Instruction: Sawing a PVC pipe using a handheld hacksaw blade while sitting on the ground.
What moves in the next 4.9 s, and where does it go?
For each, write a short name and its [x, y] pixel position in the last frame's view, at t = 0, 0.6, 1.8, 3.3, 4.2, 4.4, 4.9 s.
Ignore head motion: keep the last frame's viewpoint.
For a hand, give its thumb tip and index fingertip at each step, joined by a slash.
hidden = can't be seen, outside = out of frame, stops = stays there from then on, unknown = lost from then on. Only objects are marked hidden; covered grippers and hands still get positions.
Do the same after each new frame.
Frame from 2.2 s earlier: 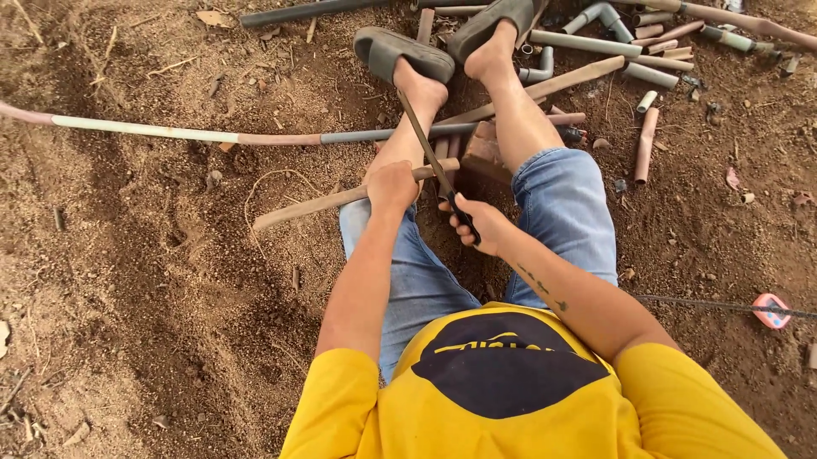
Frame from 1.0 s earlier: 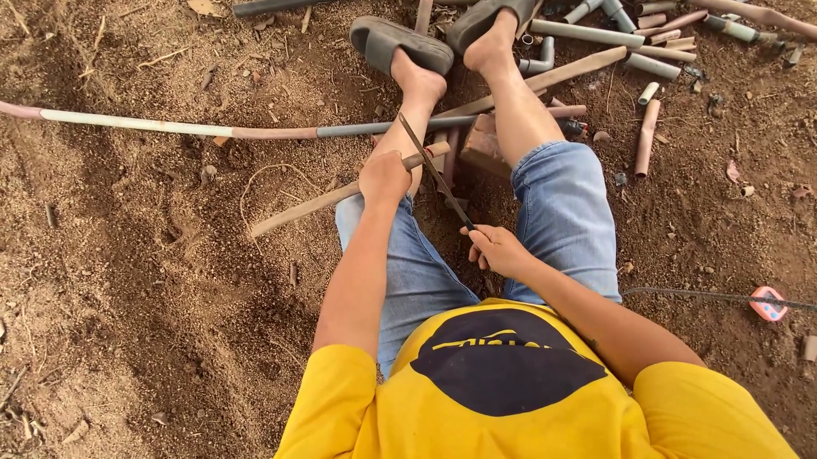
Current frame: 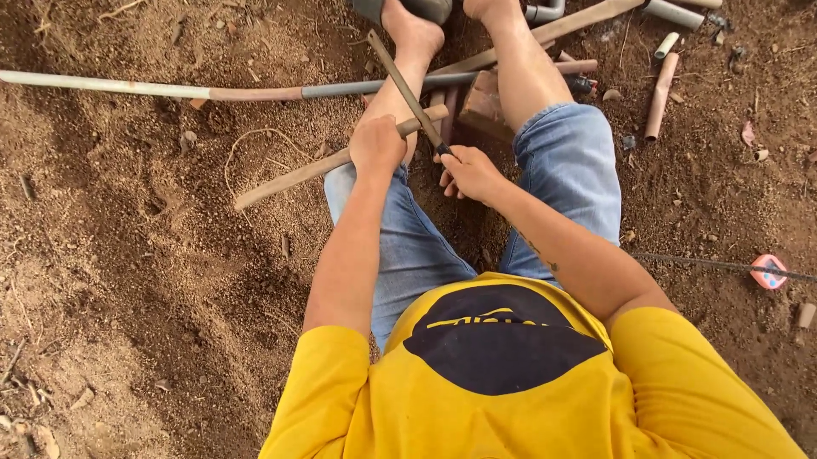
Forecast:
hacksaw blade with black handle: [416, 108] [429, 132] [424, 123] [425, 130] [419, 121] [434, 150] [425, 126]
right hand: [446, 157]/[442, 158] [459, 195]/[455, 192] [455, 172]/[457, 162] [455, 181]/[452, 176] [442, 170]/[439, 168] [461, 202]/[457, 198] [446, 180]/[442, 179]

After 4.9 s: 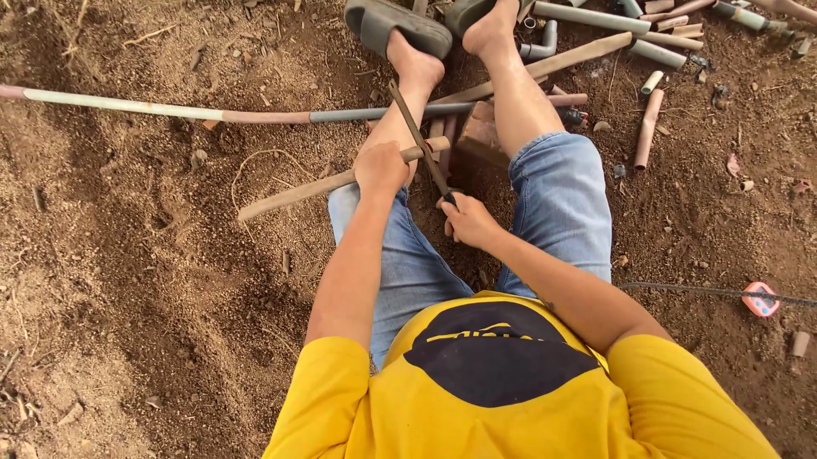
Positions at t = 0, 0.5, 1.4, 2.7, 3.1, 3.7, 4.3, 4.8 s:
right hand: [447, 204]/[443, 204] [445, 188]/[441, 187] [453, 220]/[449, 220] [452, 210]/[451, 204] [440, 195]/[440, 191] [442, 200]/[433, 207] [437, 185]/[431, 192] [444, 195]/[439, 201]

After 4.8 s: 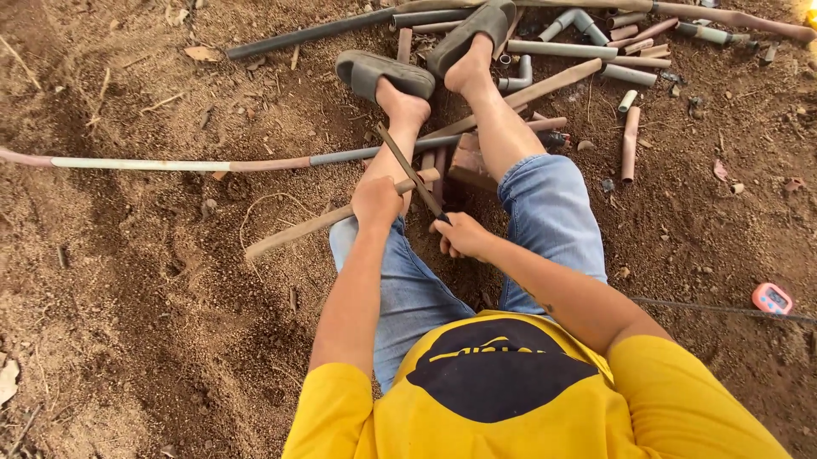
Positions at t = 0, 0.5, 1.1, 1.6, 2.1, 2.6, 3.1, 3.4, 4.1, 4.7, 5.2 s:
hacksaw blade with black handle: [420, 187] [431, 206] [433, 208] [426, 200] [419, 185] [425, 188] [433, 199] [418, 178] [420, 182] [418, 183] [427, 198]
right hand: [439, 223]/[436, 230] [453, 245]/[448, 252] [457, 249]/[450, 255] [444, 242]/[439, 249] [437, 225]/[431, 235] [445, 226]/[442, 234] [458, 244]/[455, 253] [444, 225]/[439, 235] [441, 227]/[436, 235] [439, 223]/[434, 233] [449, 234]/[444, 242]

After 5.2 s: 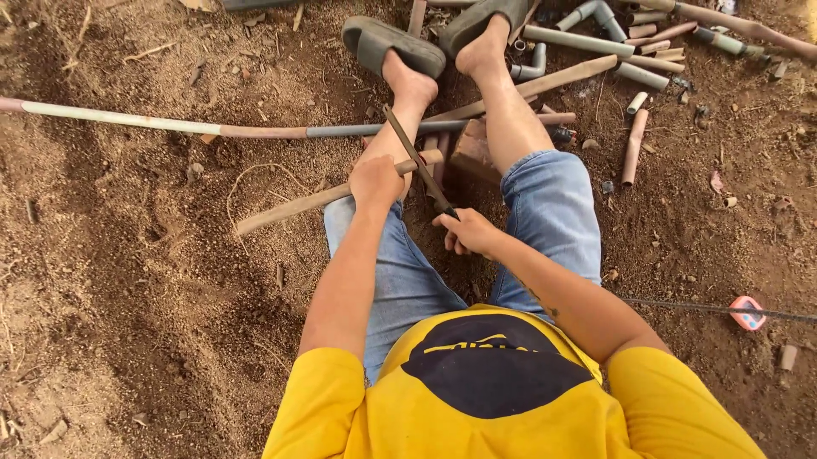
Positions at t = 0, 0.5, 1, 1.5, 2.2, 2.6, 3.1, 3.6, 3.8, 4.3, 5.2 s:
hacksaw blade with black handle: [426, 177] [434, 182] [432, 183] [428, 177] [417, 164] [419, 165] [420, 164] [426, 176] [416, 156] [419, 161] [420, 167]
right hand: [446, 217]/[439, 223] [454, 228]/[446, 235] [452, 232]/[444, 236] [463, 230]/[454, 201] [439, 220]/[434, 186] [444, 222]/[441, 186] [445, 225]/[445, 188] [448, 236]/[449, 199] [436, 217]/[439, 178] [440, 224]/[443, 184] [434, 234]/[441, 193]

